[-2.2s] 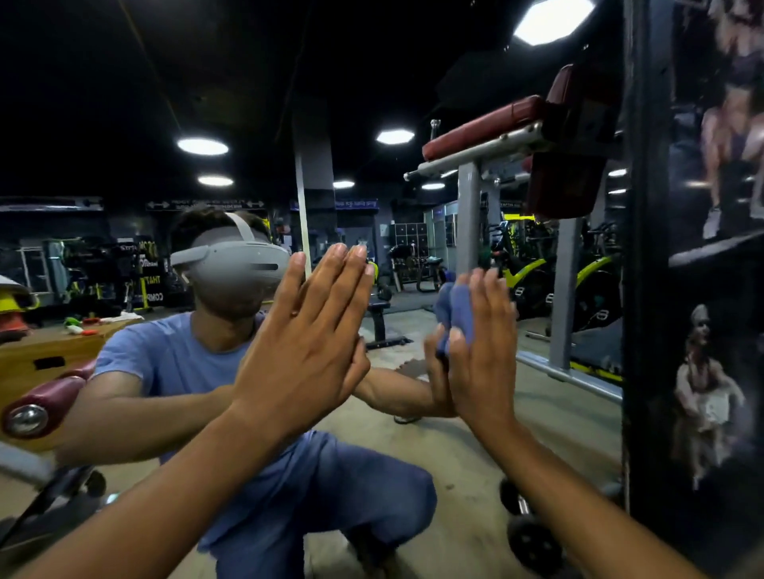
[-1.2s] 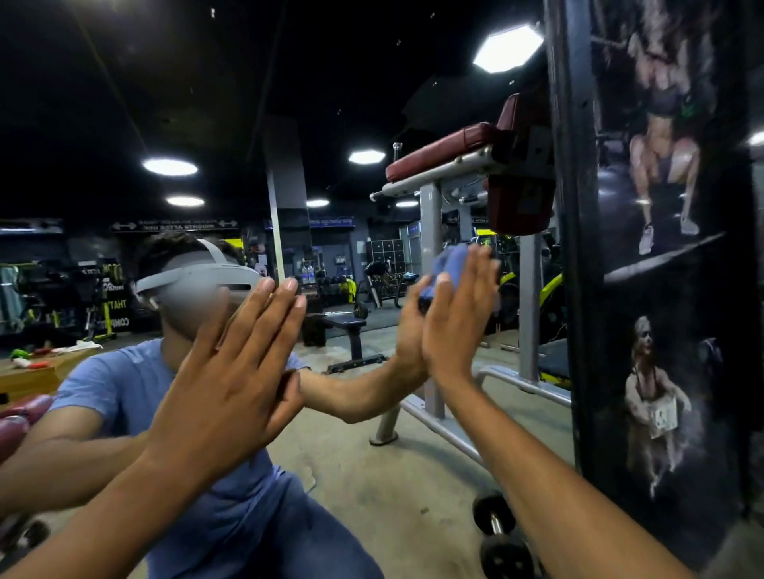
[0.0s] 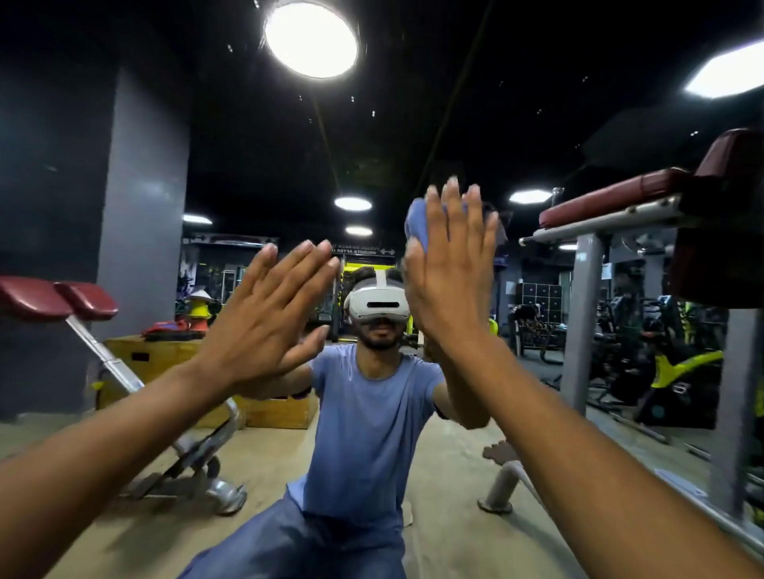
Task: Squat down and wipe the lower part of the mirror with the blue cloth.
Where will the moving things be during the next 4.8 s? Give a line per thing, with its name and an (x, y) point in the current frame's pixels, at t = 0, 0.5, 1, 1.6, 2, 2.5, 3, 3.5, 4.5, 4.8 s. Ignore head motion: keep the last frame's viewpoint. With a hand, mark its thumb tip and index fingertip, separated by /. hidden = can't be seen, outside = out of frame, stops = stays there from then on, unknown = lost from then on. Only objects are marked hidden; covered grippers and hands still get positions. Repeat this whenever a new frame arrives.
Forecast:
blue cloth: (430, 222) (361, 202) (378, 271) (305, 407) (302, 410) (288, 377) (241, 352) (270, 270) (243, 281) (214, 419)
left hand: (325, 322)/(326, 256) (290, 304)/(296, 242) (264, 363)/(263, 297) (255, 397)/(272, 329) (254, 397)/(272, 330) (249, 386)/(271, 325) (185, 319)/(183, 255) (176, 264)/(180, 205) (158, 311)/(150, 247) (149, 381)/(151, 319)
right hand: (417, 239)/(439, 192) (350, 212)/(375, 165) (370, 286)/(406, 245) (295, 418)/(330, 370) (290, 420)/(329, 376) (278, 392)/(313, 346) (244, 370)/(253, 316) (264, 281)/(282, 231) (238, 300)/(264, 250) (223, 435)/(226, 378)

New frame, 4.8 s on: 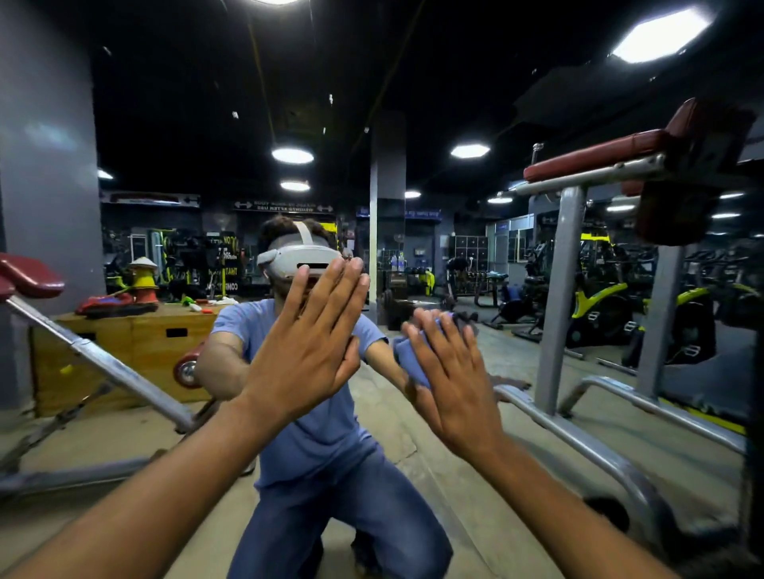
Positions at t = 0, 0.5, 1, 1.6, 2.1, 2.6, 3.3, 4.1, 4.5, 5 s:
blue cloth: (413, 359) (452, 352) (406, 330) (398, 339) (364, 286) (281, 202) (179, 192) (317, 320) (388, 317) (388, 246)
left hand: (354, 332)/(357, 272) (352, 339)/(365, 282) (352, 339)/(360, 284) (349, 342)/(362, 285) (238, 283)/(236, 212) (176, 260)/(167, 186) (150, 268)/(138, 195) (185, 337)/(183, 261) (235, 381)/(255, 322) (235, 380)/(255, 323)
right hand: (421, 372)/(421, 322) (453, 364)/(464, 318) (406, 349)/(418, 297) (404, 354)/(410, 304) (367, 302)/(375, 250) (280, 218)/(298, 163) (182, 212)/(199, 153) (319, 336)/(341, 286) (387, 330)/(414, 287) (385, 259)/(416, 218)

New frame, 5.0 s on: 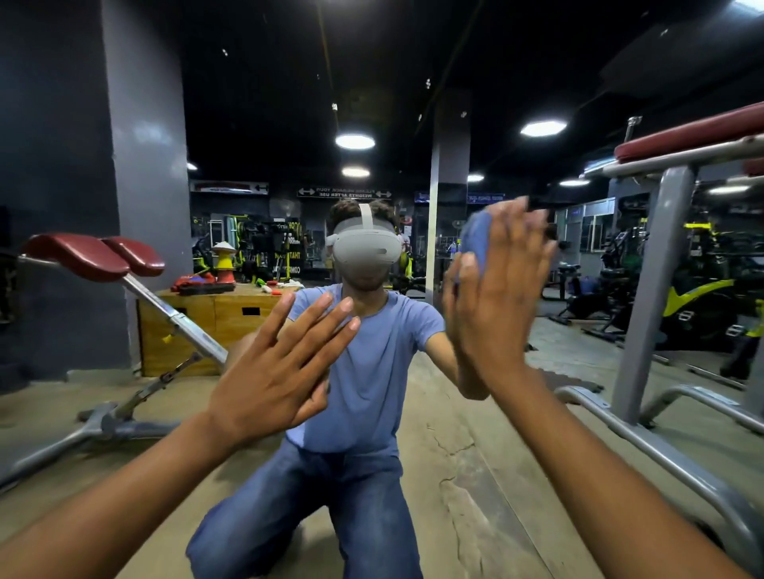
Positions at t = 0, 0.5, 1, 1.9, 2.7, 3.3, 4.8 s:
blue cloth: (480, 239) (363, 203) (273, 171) (140, 143) (325, 328) (228, 330) (32, 297)
left hand: (324, 364)/(346, 312) (265, 285)/(260, 216) (200, 245)/(190, 175) (113, 296)/(98, 229) (120, 340)/(118, 277) (123, 338)/(122, 277) outside
right hand: (477, 252)/(513, 209) (361, 219)/(383, 165) (270, 186)/(287, 130) (133, 159)/(158, 102) (313, 338)/(355, 301) (222, 349)/(247, 301) (47, 316)/(31, 259)

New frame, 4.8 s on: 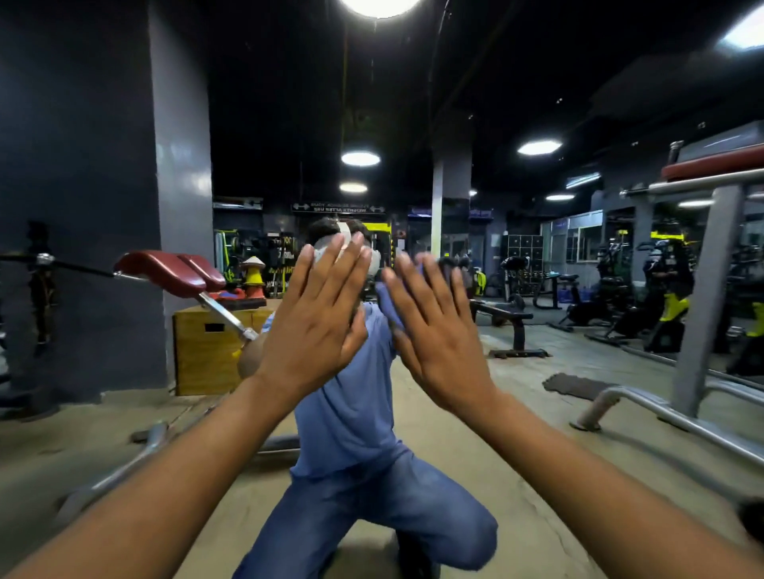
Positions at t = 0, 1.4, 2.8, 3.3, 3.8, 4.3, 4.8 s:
blue cloth: (393, 303) (380, 361) (338, 277) (344, 384) (429, 401) (335, 223) (315, 212)
left hand: (358, 304)/(358, 246) (329, 372)/(347, 322) (279, 277)/(274, 220) (262, 371)/(270, 315) (243, 386)/(263, 329) (144, 305)/(149, 242) (141, 307)/(134, 240)
right hand: (399, 319)/(400, 270) (384, 376)/(387, 327) (322, 324)/(315, 272) (337, 431)/(322, 385) (414, 409)/(456, 386) (316, 230)/(368, 204) (297, 221)/(347, 192)

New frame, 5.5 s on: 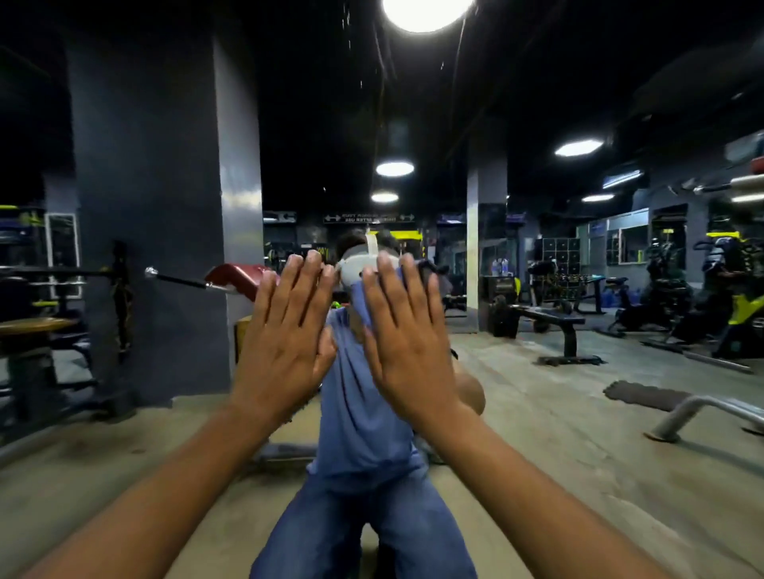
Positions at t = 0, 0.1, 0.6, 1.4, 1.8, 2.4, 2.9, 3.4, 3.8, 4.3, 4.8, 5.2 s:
blue cloth: (365, 298) (405, 354) (442, 435) (413, 327) (336, 308) (327, 244) (339, 315) (393, 379) (317, 462) (315, 429) (319, 377) (243, 320)
left hand: (325, 321)/(319, 265) (337, 365)/(338, 311) (340, 405)/(345, 350) (301, 333)/(310, 273) (278, 296)/(275, 232) (253, 249)/(238, 179) (258, 341)/(276, 282) (264, 367)/(279, 313) (263, 360)/(271, 304) (255, 359)/(265, 303) (200, 322)/(192, 257) (191, 322)/(181, 255)
right hand: (372, 321)/(382, 267) (379, 399)/(377, 347) (451, 449)/(452, 399) (418, 340)/(428, 290) (345, 322)/(345, 271) (334, 259)/(340, 206) (343, 330)/(359, 280) (394, 393)/(415, 345) (321, 482)/(313, 432) (314, 476)/(286, 430) (318, 418)/(290, 369) (234, 358)/(229, 305)

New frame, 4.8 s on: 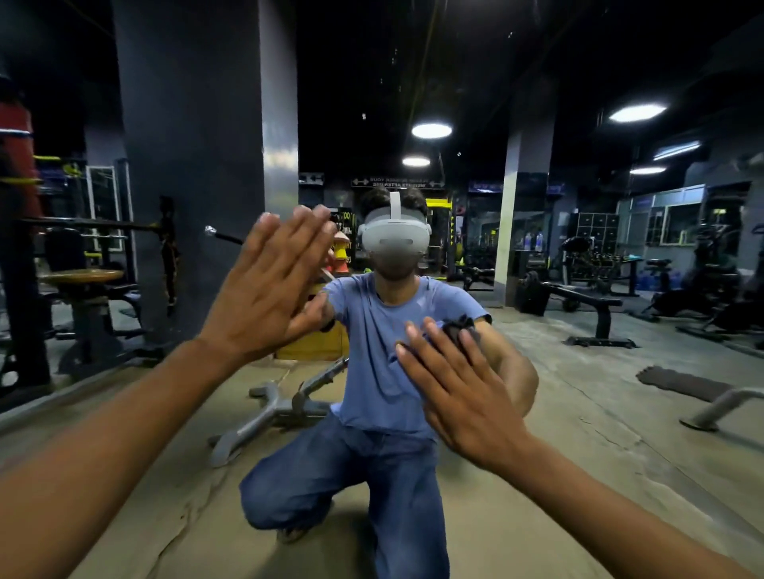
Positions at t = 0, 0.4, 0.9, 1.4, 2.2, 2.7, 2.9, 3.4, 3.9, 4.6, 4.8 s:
blue cloth: (434, 346) (367, 286) (280, 242) (245, 241) (317, 303) (350, 317) (421, 272) (487, 212) (500, 374) (296, 261) (212, 240)
left hand: (325, 286)/(322, 220) (312, 285)/(309, 218) (231, 244)/(222, 173) (220, 244)/(218, 179) (246, 333)/(256, 281) (306, 300)/(315, 238) (303, 298)/(312, 238) (326, 290)/(341, 232) (325, 291)/(343, 235) (175, 273)/(168, 212) (170, 272)/(166, 211)
right hand: (431, 385)/(410, 336) (357, 322)/(354, 270) (287, 262)/(289, 206) (254, 263)/(254, 207) (318, 319)/(336, 273) (355, 333)/(363, 282) (421, 288)/(445, 241) (482, 226)/(523, 185) (487, 384)/(534, 362) (287, 270)/(319, 221) (212, 259)/(224, 208)

